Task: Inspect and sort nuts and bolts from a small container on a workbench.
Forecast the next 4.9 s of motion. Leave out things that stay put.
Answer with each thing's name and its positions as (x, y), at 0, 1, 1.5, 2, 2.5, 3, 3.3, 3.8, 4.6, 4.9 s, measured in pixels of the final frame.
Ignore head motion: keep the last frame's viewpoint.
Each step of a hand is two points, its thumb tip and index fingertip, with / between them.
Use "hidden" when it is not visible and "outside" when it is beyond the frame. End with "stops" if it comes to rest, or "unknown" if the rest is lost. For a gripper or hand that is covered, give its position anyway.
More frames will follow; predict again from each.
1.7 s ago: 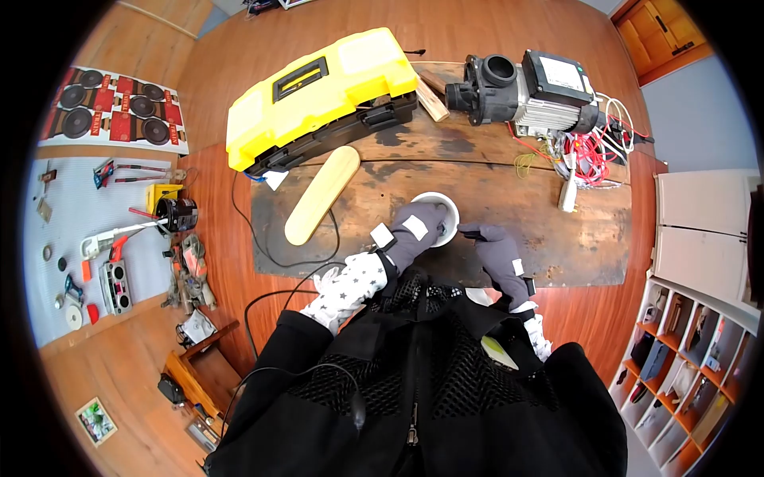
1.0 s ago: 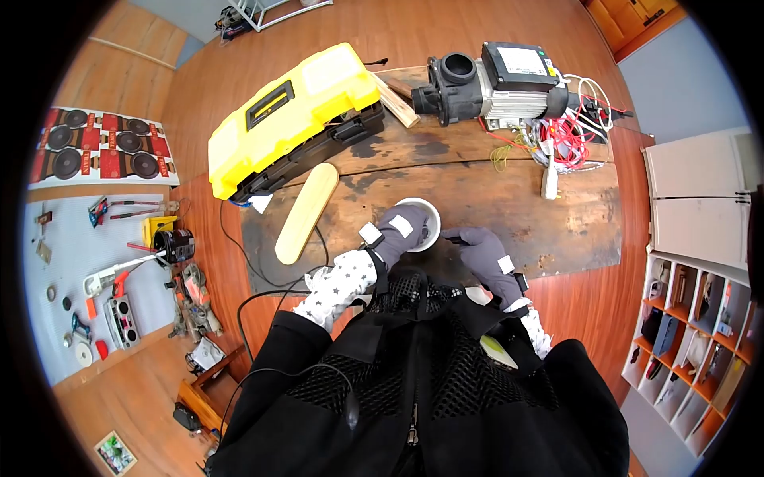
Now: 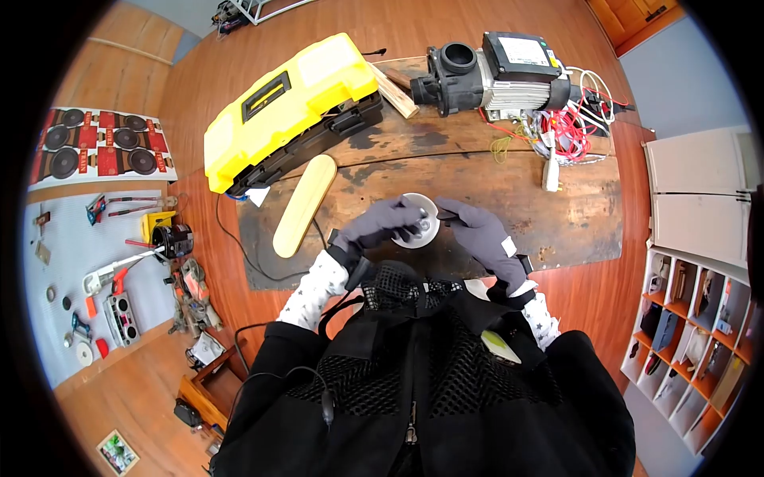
silver bolt: (423, 215) (379, 215) (363, 231) (358, 246) (361, 233) (378, 215) (401, 216) (394, 210) (382, 217) (381, 217)
silver hex nut: hidden hidden hidden hidden (426, 201) (426, 209) (417, 210) (407, 213) (419, 203) (425, 199)
left hand: (418, 209)/(422, 212) (369, 209)/(385, 218) (355, 213)/(372, 224) (348, 228)/(369, 239) (350, 221)/(371, 223) (370, 200)/(387, 205) (397, 202)/(407, 209) (382, 197)/(395, 199) (369, 201)/(387, 202) (369, 205)/(386, 206)
right hand: (456, 219)/(442, 198) (428, 214)/(428, 193) (427, 225)/(429, 225) (416, 257)/(425, 240) (412, 172)/(411, 198) (432, 189)/(405, 195) (428, 194)/(397, 195) (411, 216)/(388, 207) (419, 204)/(401, 191) (426, 195)/(408, 184)

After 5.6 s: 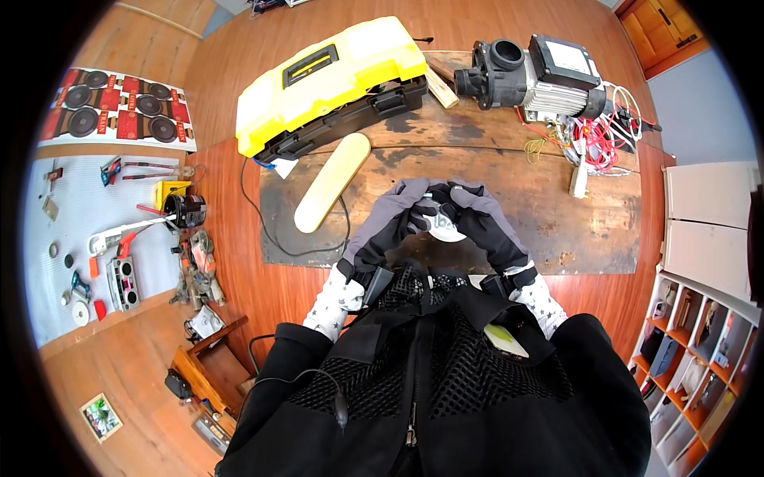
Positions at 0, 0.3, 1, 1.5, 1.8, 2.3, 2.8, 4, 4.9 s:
left hand: (418, 176)/(434, 181) (421, 178)/(438, 183) (403, 170)/(421, 171) (396, 164)/(415, 162) (404, 171)/(423, 176) (411, 181)/(431, 186) (420, 183)/(432, 185) (424, 184)/(434, 179) (427, 193)/(430, 191)
right hand: (456, 189)/(443, 180) (450, 192)/(446, 185) (426, 206)/(421, 186) (442, 208)/(427, 178) (453, 210)/(439, 175) (446, 198)/(434, 173) (439, 203)/(429, 183) (444, 198)/(435, 180) (433, 198)/(430, 188)

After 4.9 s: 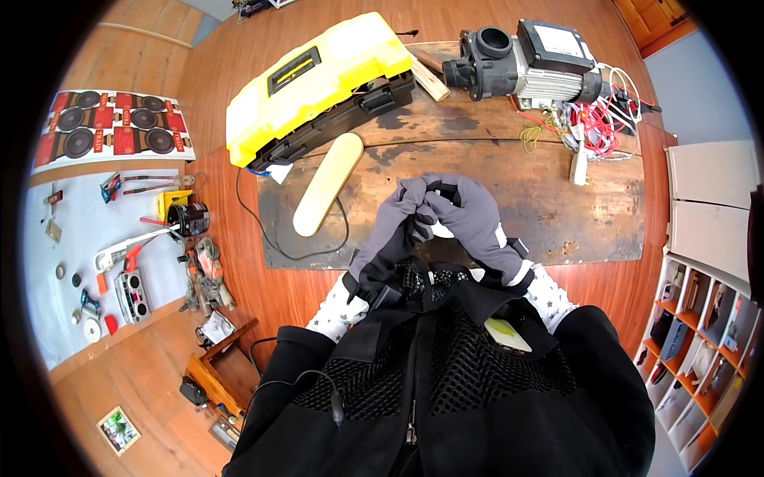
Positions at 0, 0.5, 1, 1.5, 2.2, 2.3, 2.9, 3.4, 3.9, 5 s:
left hand: (419, 192)/(423, 190) (415, 188)/(427, 178) (406, 181)/(424, 175) (405, 189)/(425, 175) (412, 184)/(427, 172) (414, 185)/(428, 175) (410, 178)/(427, 170) (417, 185)/(429, 185) (406, 187)/(424, 183) (418, 180)/(423, 184)
right hand: (426, 197)/(423, 186) (428, 196)/(429, 179) (427, 201)/(426, 175) (428, 198)/(428, 178) (427, 196)/(431, 184) (424, 196)/(430, 188) (423, 193)/(428, 181) (428, 190)/(434, 188) (421, 201)/(425, 189) (434, 185)/(435, 208)

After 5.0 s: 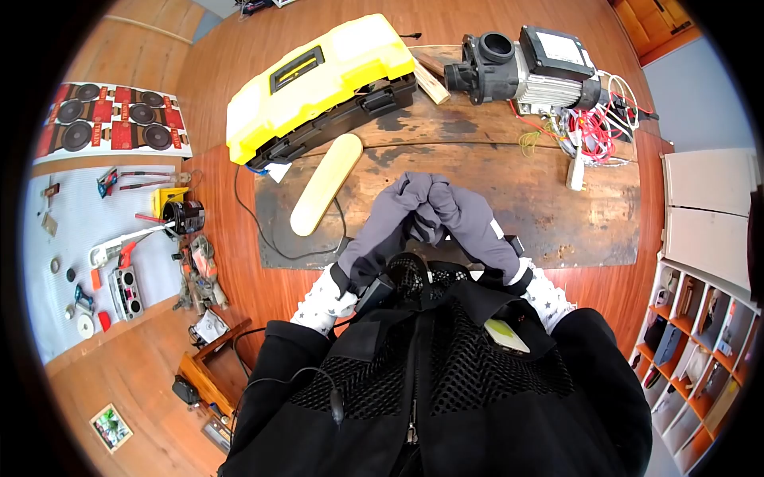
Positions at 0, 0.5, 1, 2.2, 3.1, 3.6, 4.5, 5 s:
silver bolt: hidden hidden (433, 200) (398, 199) (347, 216) (337, 213) (336, 203) (336, 200)
silver hex nut: hidden hidden (438, 201) hidden hidden (376, 158) hidden hidden
left hand: (419, 181)/(424, 185) (429, 181)/(440, 190) (427, 174)/(449, 185) (389, 183)/(410, 184) (333, 208)/(350, 203) (320, 207)/(336, 201) (320, 191)/(346, 191) (322, 188)/(345, 188)
right hand: (436, 186)/(434, 210) (430, 204)/(453, 204) (455, 177)/(437, 230) (490, 181)/(477, 205) (367, 137)/(362, 123) (376, 148)/(378, 134) (388, 153)/(391, 154) (386, 160)/(391, 152)

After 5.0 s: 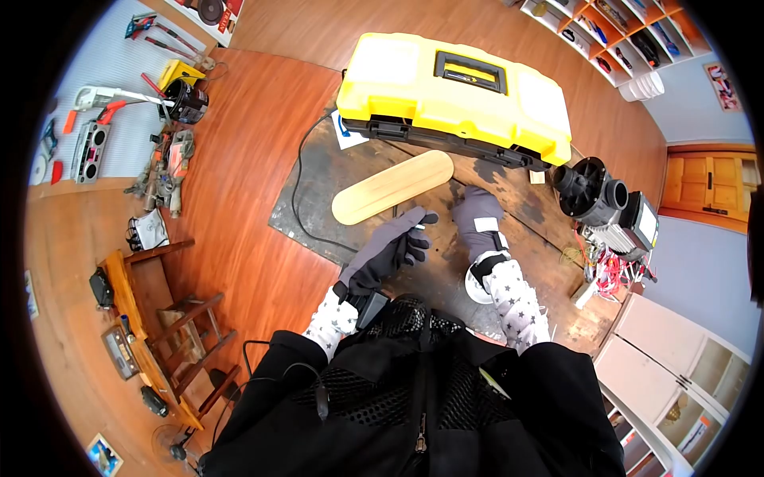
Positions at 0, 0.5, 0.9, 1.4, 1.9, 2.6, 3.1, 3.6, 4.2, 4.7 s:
silver bolt: (420, 227) (473, 222) (525, 208) (540, 280) (541, 279) (542, 278) hidden hidden (530, 313) (540, 310)
silver hex nut: hidden hidden hidden (543, 281) (546, 281) (551, 281) (549, 285) (544, 301) (537, 319) (541, 310)
left hand: (416, 207)/(432, 218) (470, 199)/(487, 214) (524, 190)/(531, 196) (543, 262)/(543, 265) (550, 278)/(550, 275) (544, 263)/(547, 257) (549, 266)/(552, 249) (545, 294)/(525, 297) (544, 295)/(530, 301) (556, 294)/(529, 307)
right hand: (464, 203)/(471, 197) (515, 216)/(501, 210) (534, 214)/(535, 201) (540, 287)/(543, 272) (553, 293)/(551, 276) (551, 290)/(552, 270) (549, 286)/(552, 275) (535, 313)/(533, 301) (528, 324)/(539, 303) (535, 317)/(546, 293)

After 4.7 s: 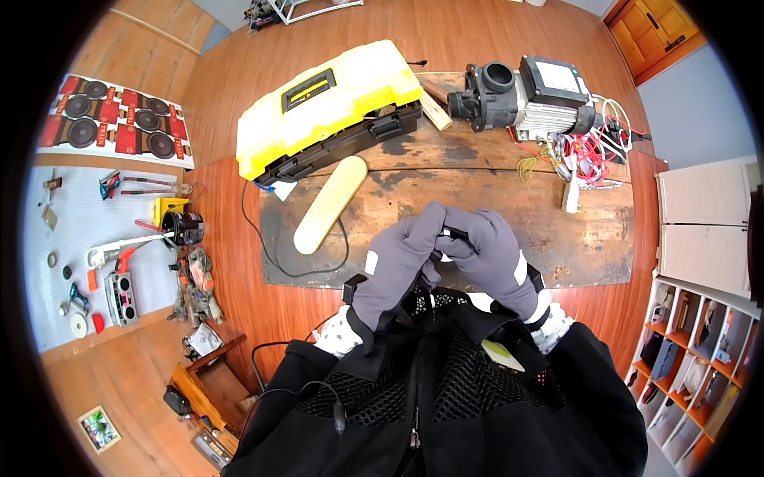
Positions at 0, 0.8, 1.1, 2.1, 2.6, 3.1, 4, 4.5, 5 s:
left hand: (436, 207)/(441, 237) (428, 198)/(445, 232) (430, 196)/(448, 230) (436, 207)/(445, 247) (444, 216)/(452, 236) (440, 239)/(430, 245) (408, 221)/(422, 224) (426, 203)/(439, 234) (448, 218)/(428, 224)
right hand: (436, 242)/(440, 213) (440, 236)/(435, 214) (437, 240)/(437, 215) (439, 244)/(444, 214) (440, 246)/(451, 237) (453, 223)/(441, 262) (455, 239)/(429, 213) (431, 221)/(433, 209) (432, 221)/(439, 247)

